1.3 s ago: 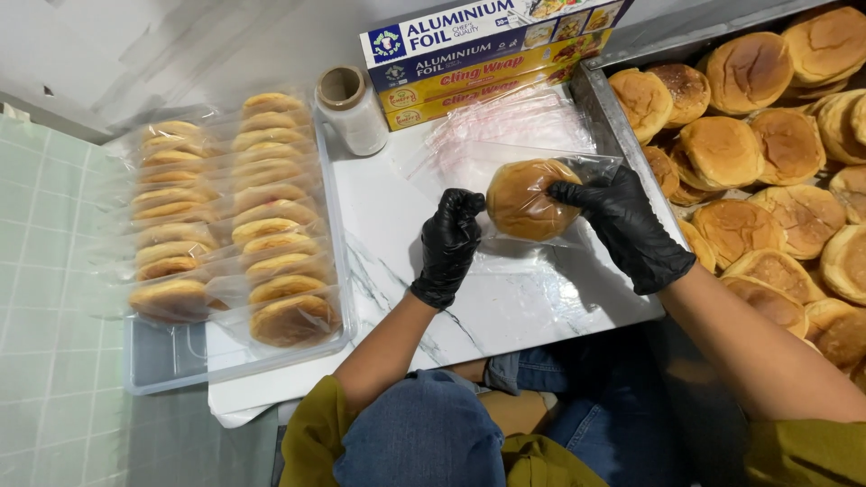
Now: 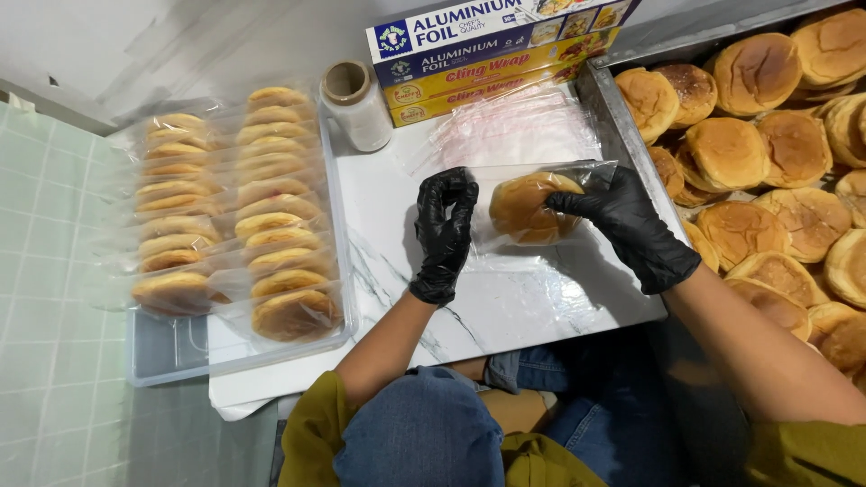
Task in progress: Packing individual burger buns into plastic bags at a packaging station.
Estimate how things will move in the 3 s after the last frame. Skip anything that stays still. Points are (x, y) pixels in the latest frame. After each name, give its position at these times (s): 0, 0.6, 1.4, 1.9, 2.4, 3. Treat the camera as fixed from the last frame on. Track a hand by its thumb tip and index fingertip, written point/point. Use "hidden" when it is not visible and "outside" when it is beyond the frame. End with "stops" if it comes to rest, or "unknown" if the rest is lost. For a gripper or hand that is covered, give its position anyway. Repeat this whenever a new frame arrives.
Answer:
burger bun in clear plastic bag: (536, 208) (534, 217) (533, 239) (527, 261) (516, 264) (475, 264)
left hand: (475, 184)/(462, 179) (459, 183)/(437, 167) (504, 193)/(474, 167) (534, 280)/(509, 223) (523, 273)/(493, 218) (466, 275)/(445, 231)
right hand: (529, 199)/(547, 172) (526, 206)/(542, 174) (525, 235)/(535, 196) (517, 266)/(512, 224) (545, 217)/(530, 207) (541, 231)/(535, 225)

